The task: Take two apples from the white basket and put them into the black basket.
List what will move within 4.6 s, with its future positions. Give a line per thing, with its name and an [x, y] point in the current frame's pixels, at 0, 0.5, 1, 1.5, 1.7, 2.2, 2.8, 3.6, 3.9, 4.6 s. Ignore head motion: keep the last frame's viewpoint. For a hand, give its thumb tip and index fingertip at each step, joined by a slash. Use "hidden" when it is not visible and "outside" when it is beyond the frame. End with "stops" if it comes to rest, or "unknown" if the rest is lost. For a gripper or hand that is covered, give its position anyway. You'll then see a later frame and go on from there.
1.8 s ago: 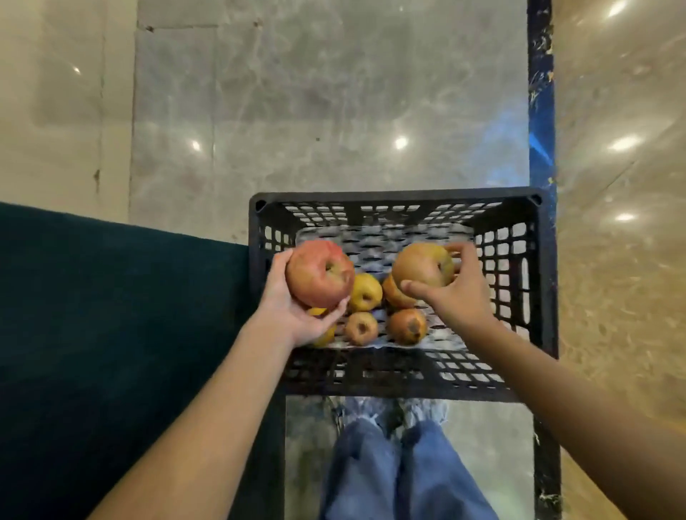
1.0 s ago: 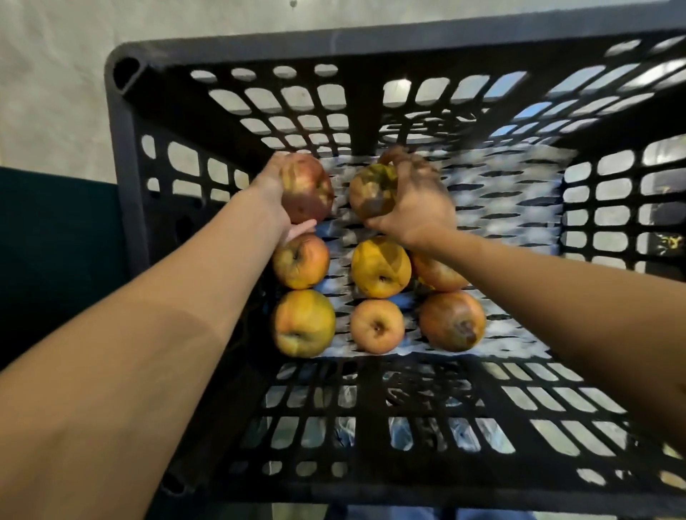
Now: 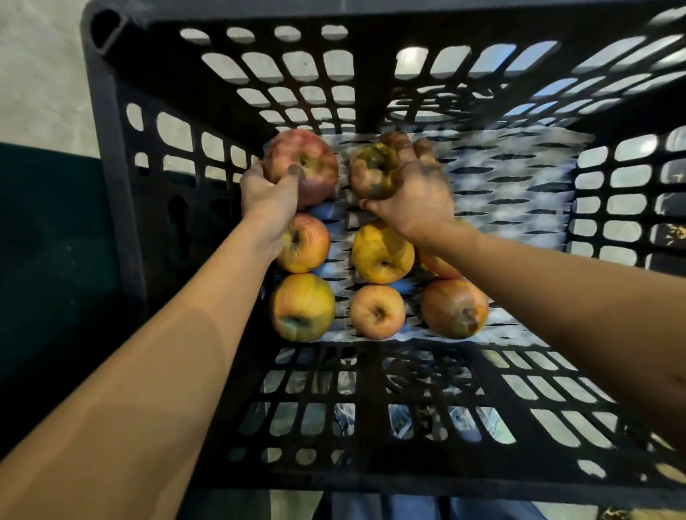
large red apple: [301, 167] [292, 175] [257, 158] [257, 158] [257, 158] [257, 158] hidden hidden hidden hidden
left hand: [302, 161]/[281, 162] [287, 177]/[254, 158] [333, 227]/[310, 179] unknown
right hand: [361, 198]/[390, 130] [360, 196]/[395, 134] [375, 220]/[409, 177] unknown

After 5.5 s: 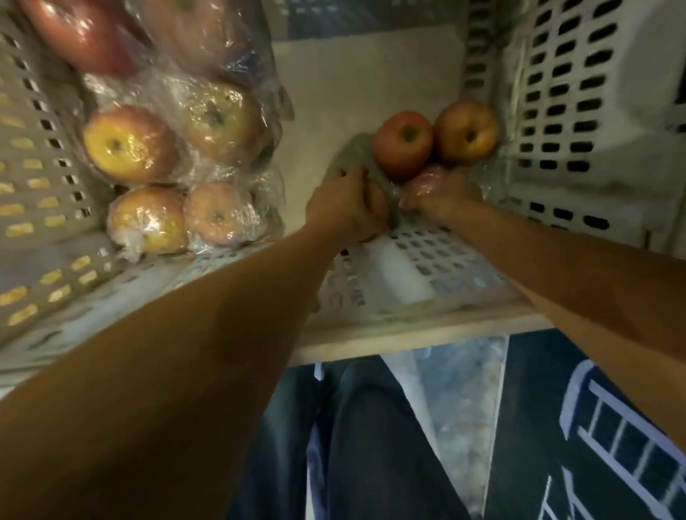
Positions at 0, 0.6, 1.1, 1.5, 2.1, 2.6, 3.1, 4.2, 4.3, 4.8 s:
bruised red-yellow apple: [367, 204] [346, 198] hidden hidden hidden hidden hidden hidden hidden [104, 170]
plastic-wrapped red apple: [426, 188] [466, 196] hidden hidden hidden hidden hidden [407, 161] [354, 166] [310, 193]
left hand: [385, 216]/[367, 172] [380, 218]/[340, 152] unknown
right hand: [399, 202]/[416, 190] [417, 227]/[471, 165] unknown

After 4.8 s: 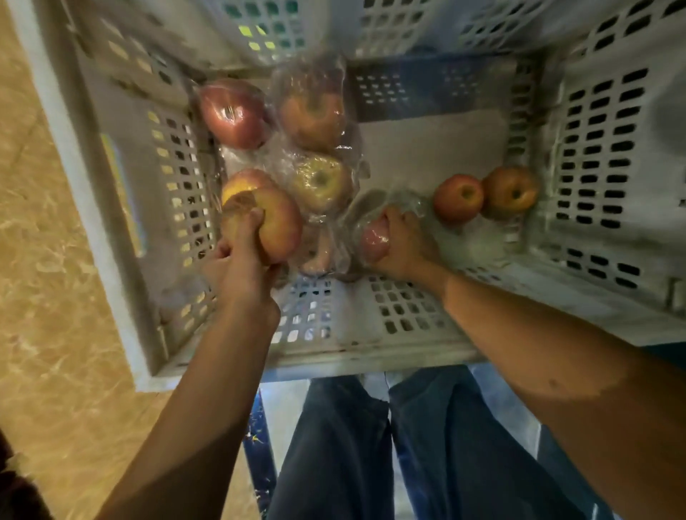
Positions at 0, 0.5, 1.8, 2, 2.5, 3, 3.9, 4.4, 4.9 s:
bruised red-yellow apple: [263, 224] [268, 231] [272, 232] [192, 225] hidden hidden hidden hidden hidden
small red apple: [459, 199] [459, 199] [472, 194] [555, 131] hidden hidden hidden hidden hidden
left hand: [256, 210]/[250, 218] [263, 216]/[256, 226] [266, 207]/[258, 220] [152, 170]/[171, 201] unknown
right hand: [359, 261]/[381, 216] [364, 273]/[380, 219] [434, 224]/[491, 151] [519, 156]/[582, 66] unknown

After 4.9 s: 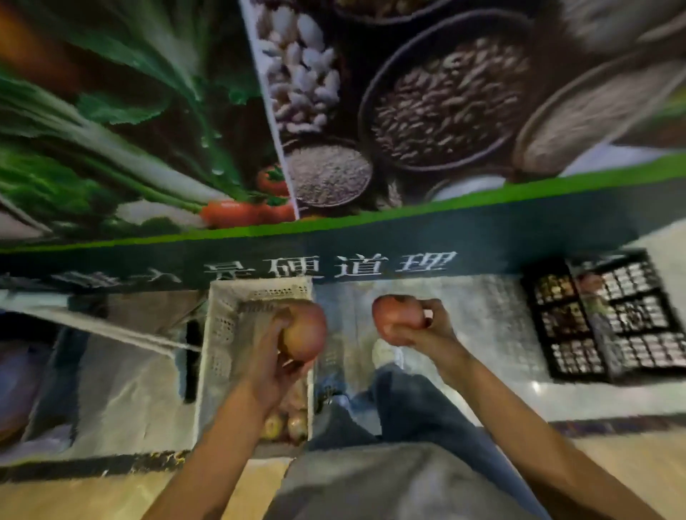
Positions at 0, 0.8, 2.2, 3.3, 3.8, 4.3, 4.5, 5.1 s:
bruised red-yellow apple: [300, 330] [558, 349] outside [609, 330] stops
small red apple: [398, 317] [661, 446] outside [576, 356] stops
left hand: [291, 319]/[294, 321] [542, 332]/[533, 340] outside [611, 332]/[595, 322] [606, 333]/[596, 323] [608, 334]/[599, 325] stops
right hand: [393, 334]/[410, 311] [642, 435]/[662, 450] outside [566, 348]/[585, 362] [566, 349]/[579, 359] [567, 351]/[583, 366] [567, 350]/[581, 367] [569, 345]/[578, 371]

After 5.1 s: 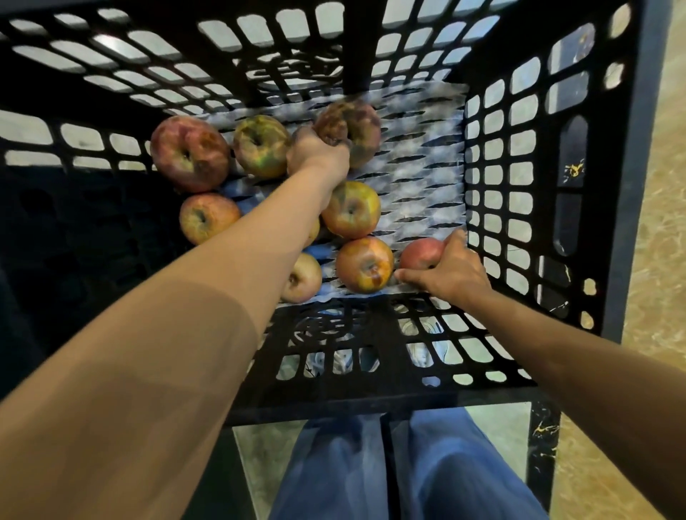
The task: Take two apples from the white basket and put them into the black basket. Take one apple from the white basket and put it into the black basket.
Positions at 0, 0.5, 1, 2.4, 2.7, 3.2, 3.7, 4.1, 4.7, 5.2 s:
bruised red-yellow apple: [348, 133] [353, 116] [353, 116] hidden hidden hidden hidden hidden hidden hidden
small red apple: [423, 259] [433, 271] [433, 271] hidden hidden hidden hidden hidden hidden hidden
left hand: [344, 133]/[314, 131] [301, 259]/[263, 229] unknown
right hand: [392, 274]/[447, 236] [458, 308]/[497, 261] unknown

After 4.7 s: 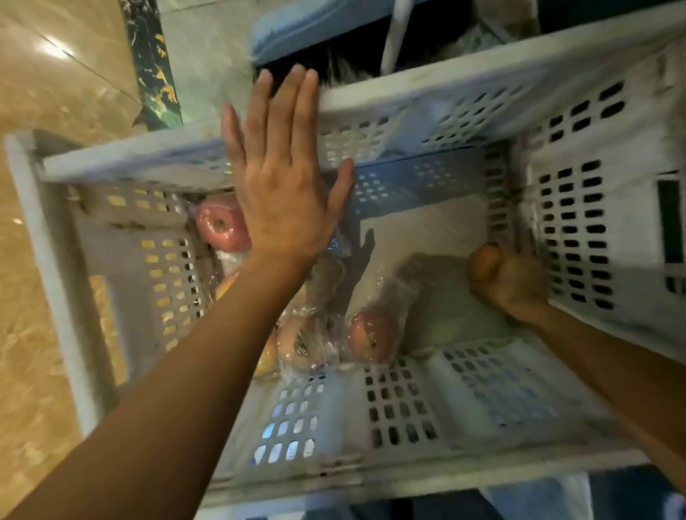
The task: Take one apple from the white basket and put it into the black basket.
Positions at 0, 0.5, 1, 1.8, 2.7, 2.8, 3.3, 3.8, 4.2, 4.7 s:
orange-yellow apple: [490, 266] [458, 252] hidden hidden hidden hidden hidden hidden hidden hidden
left hand: [347, 148]/[299, 74] [341, 152]/[298, 53] outside/[191, 439] unknown
right hand: [466, 285]/[489, 238] [428, 265]/[471, 211] unknown

